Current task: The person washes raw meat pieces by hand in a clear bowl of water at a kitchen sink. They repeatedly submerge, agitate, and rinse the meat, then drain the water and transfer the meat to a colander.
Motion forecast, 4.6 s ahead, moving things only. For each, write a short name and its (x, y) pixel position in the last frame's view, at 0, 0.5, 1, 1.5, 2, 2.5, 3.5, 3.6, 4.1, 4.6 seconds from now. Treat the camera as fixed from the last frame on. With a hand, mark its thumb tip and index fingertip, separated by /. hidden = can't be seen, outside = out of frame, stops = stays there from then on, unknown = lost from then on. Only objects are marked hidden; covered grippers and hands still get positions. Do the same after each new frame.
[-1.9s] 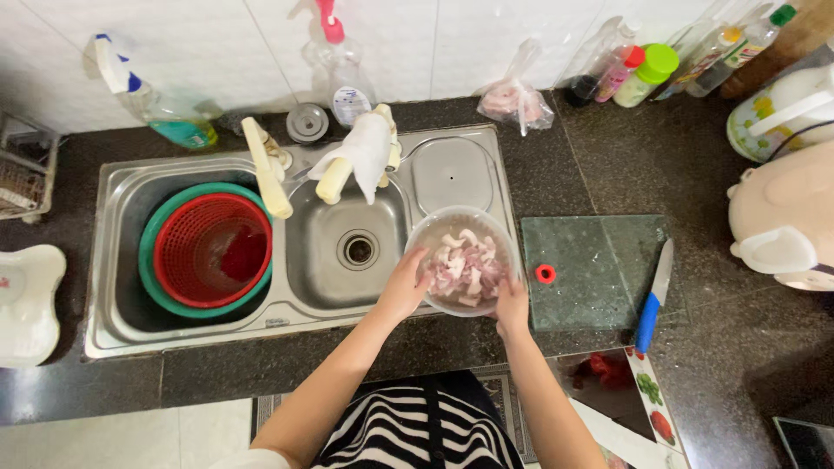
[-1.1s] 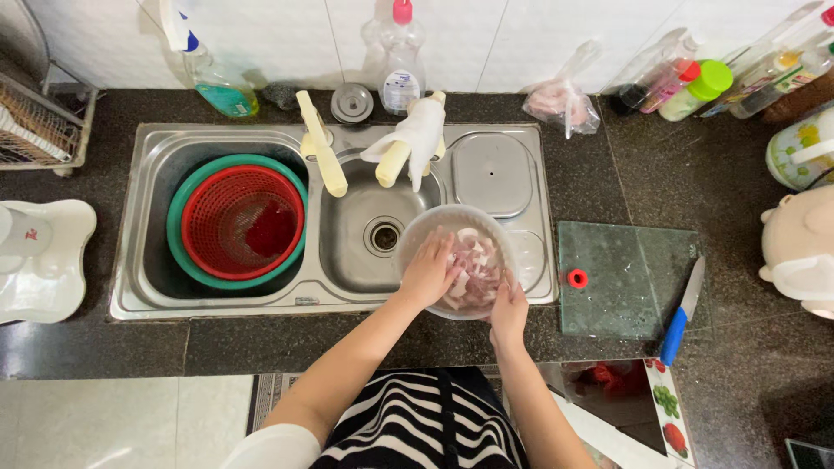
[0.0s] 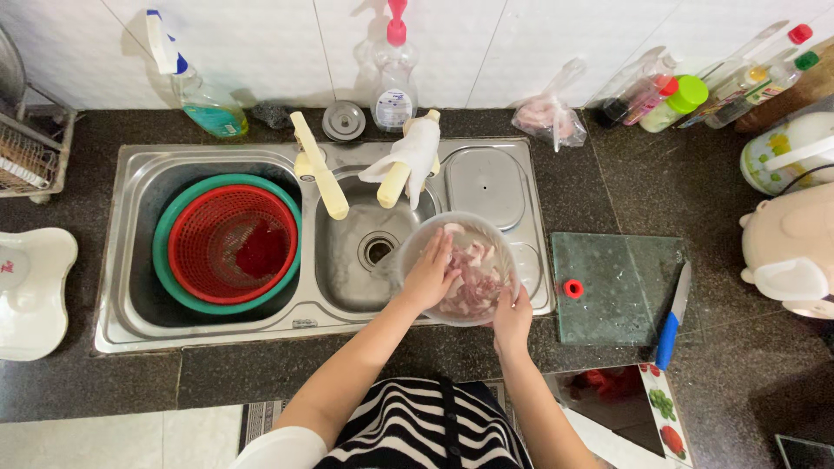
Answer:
clear plastic bowl: (457, 268) (457, 262) (453, 260) (450, 259) (448, 258) (448, 256) (477, 247) (476, 248) (480, 238) (483, 237)
raw meat pieces: (470, 275) (469, 270) (466, 267) (466, 263) (464, 259) (458, 251) (484, 240) (484, 241) (490, 234) (493, 233)
left hand: (458, 271)/(448, 233) (458, 267)/(447, 229) (467, 281)/(449, 230) (470, 278)/(450, 227) (473, 274)/(453, 226) (474, 264)/(448, 222) (493, 257)/(477, 211) (495, 255)/(483, 213) (515, 248)/(504, 211) (519, 243)/(506, 213)
right hand: (505, 288)/(505, 275) (503, 282)/(507, 268) (497, 279)/(507, 257) (493, 278)/(504, 251) (484, 276)/(499, 249) (475, 277)/(493, 247) (497, 282)/(522, 248) (497, 283)/(522, 247) (495, 279)/(521, 241) (499, 284)/(522, 242)

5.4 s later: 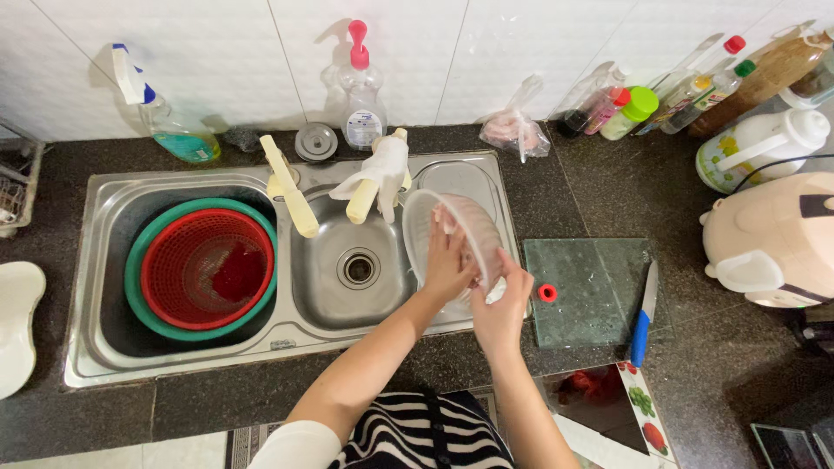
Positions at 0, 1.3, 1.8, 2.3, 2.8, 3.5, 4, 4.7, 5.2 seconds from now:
clear plastic bowl: (453, 248) (348, 269) (343, 265) (338, 269) (338, 281) (334, 287) (342, 283) stops
raw meat pieces: (461, 242) (332, 277) (325, 273) (328, 272) (335, 280) (340, 290) (349, 285) (346, 286) (338, 286)
left hand: (482, 257)/(469, 219) (296, 193)/(269, 194) (277, 190)/(296, 199) (274, 214)/(270, 211) (337, 313)/(340, 267) (355, 266)/(354, 264) (346, 311)/(358, 270) (342, 270)/(333, 250) (358, 286)/(367, 272)
right hand: (480, 289)/(502, 252) (389, 297)/(395, 276) (380, 294)/(388, 274) (375, 297)/(384, 275) (375, 301)/(380, 279) (375, 303)/(374, 285) (380, 303)/(384, 282) stops

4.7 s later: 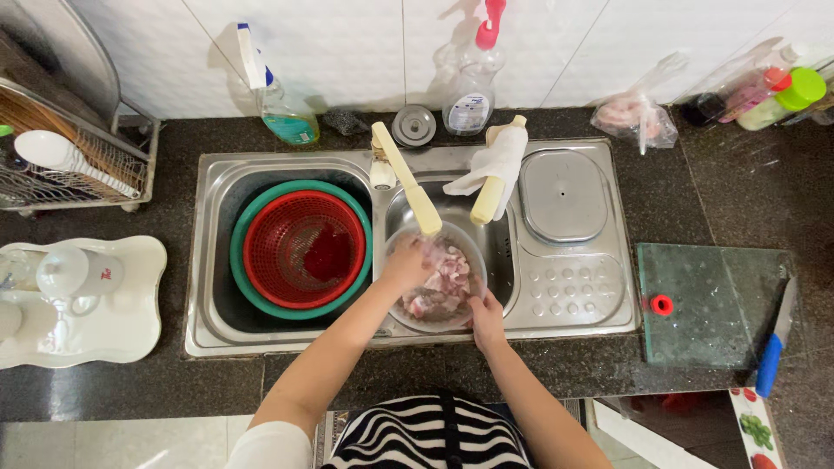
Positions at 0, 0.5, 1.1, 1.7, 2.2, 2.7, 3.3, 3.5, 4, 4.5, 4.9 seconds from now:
left hand: (436, 264)/(426, 243) (449, 281)/(458, 267) (439, 289)/(447, 260) (445, 267)/(434, 262) (454, 299)/(464, 254) (444, 272)/(441, 271) (433, 300)/(434, 254) (434, 285)/(437, 261) (457, 274)/(451, 246) (438, 274)/(449, 262) (448, 269)/(438, 237)

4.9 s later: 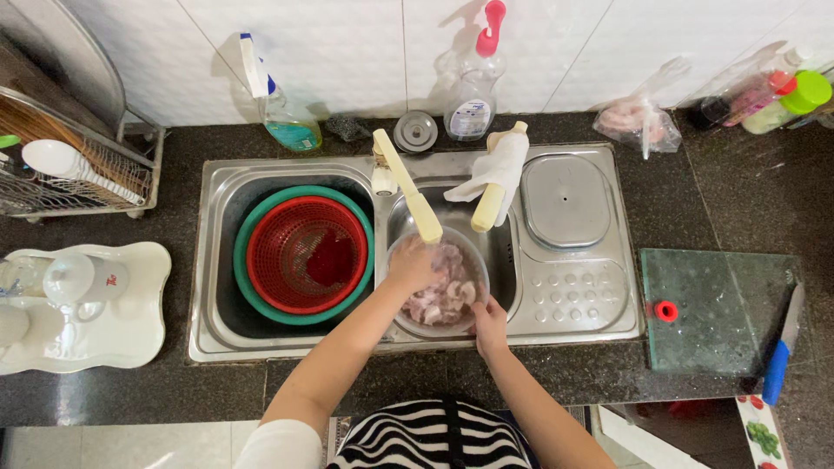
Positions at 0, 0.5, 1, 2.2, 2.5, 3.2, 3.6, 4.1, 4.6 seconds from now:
clear plastic bowl: (435, 281) (435, 280) (435, 279) (474, 281) (524, 294) (564, 292) stops
raw meat pieces: (439, 288) (437, 283) (435, 282) (474, 283) (522, 295) (564, 294) (580, 289) (564, 290) (556, 293)
left hand: (449, 275)/(438, 242) (440, 298)/(449, 272) (416, 233)/(415, 227) (397, 204)/(372, 190) (478, 281)/(480, 279) (518, 290)/(516, 282) (571, 321)/(569, 265) (546, 295)/(558, 261) (554, 262)/(554, 271)
right hand: (474, 305)/(473, 288) (472, 304)/(467, 294) (475, 303)/(474, 285) (517, 314)/(513, 302) (570, 326)/(566, 311) (613, 311)/(605, 300) (593, 306)/(607, 278) (564, 322)/(569, 267) (567, 274)/(559, 277)

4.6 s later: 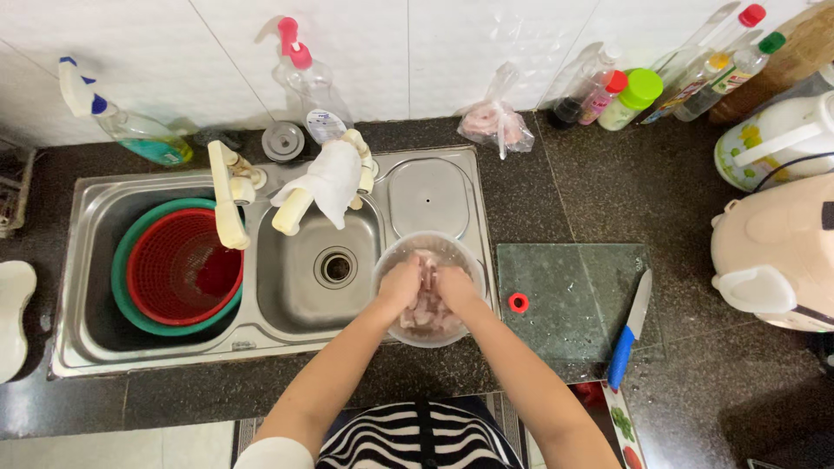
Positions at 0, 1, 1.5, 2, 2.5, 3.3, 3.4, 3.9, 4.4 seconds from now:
left hand: (417, 264)/(422, 272) (408, 304)/(418, 258) (416, 289)/(419, 275) (422, 277)/(422, 262) (413, 274)/(422, 258) (422, 277)/(422, 272) (418, 271)/(418, 267) (412, 266)/(416, 266) (406, 263)/(411, 262)
right hand: (441, 274)/(437, 277) (426, 329)/(424, 266) (435, 298)/(425, 268) (436, 286)/(439, 265) (442, 278)/(445, 270) (450, 285)/(454, 268) (444, 293)/(451, 272) (419, 302)/(430, 282) (435, 292)/(434, 287)

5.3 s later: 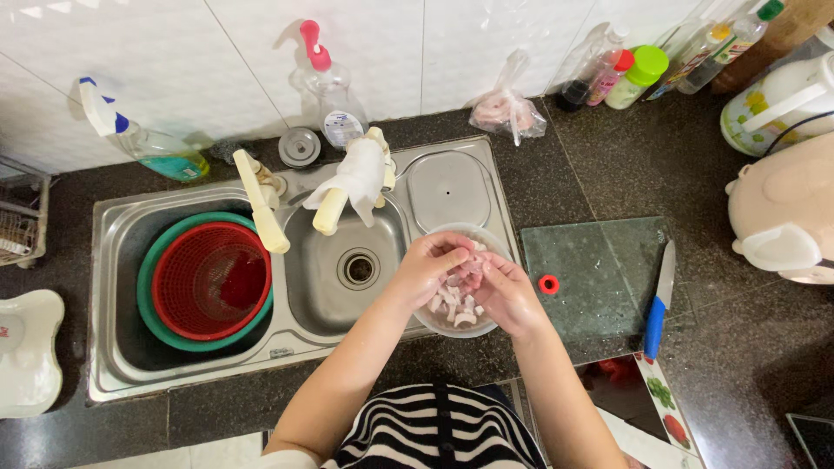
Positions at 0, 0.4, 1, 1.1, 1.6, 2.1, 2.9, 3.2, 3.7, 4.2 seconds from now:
left hand: (464, 251)/(469, 248) (461, 247)/(466, 246) (435, 288)/(447, 249) (439, 285)/(446, 250) (446, 262)/(447, 261) (451, 269)/(455, 249) (446, 279)/(450, 261) (447, 268)/(446, 265) (453, 267)/(446, 278) (434, 299)/(445, 269)
right hand: (488, 264)/(472, 262) (486, 257)/(468, 257) (462, 316)/(454, 255) (463, 311)/(455, 253) (467, 269)/(456, 266) (476, 278)/(474, 269) (468, 289)/(461, 256) (468, 283)/(467, 265) (469, 275)/(467, 261) (461, 315)/(467, 253)

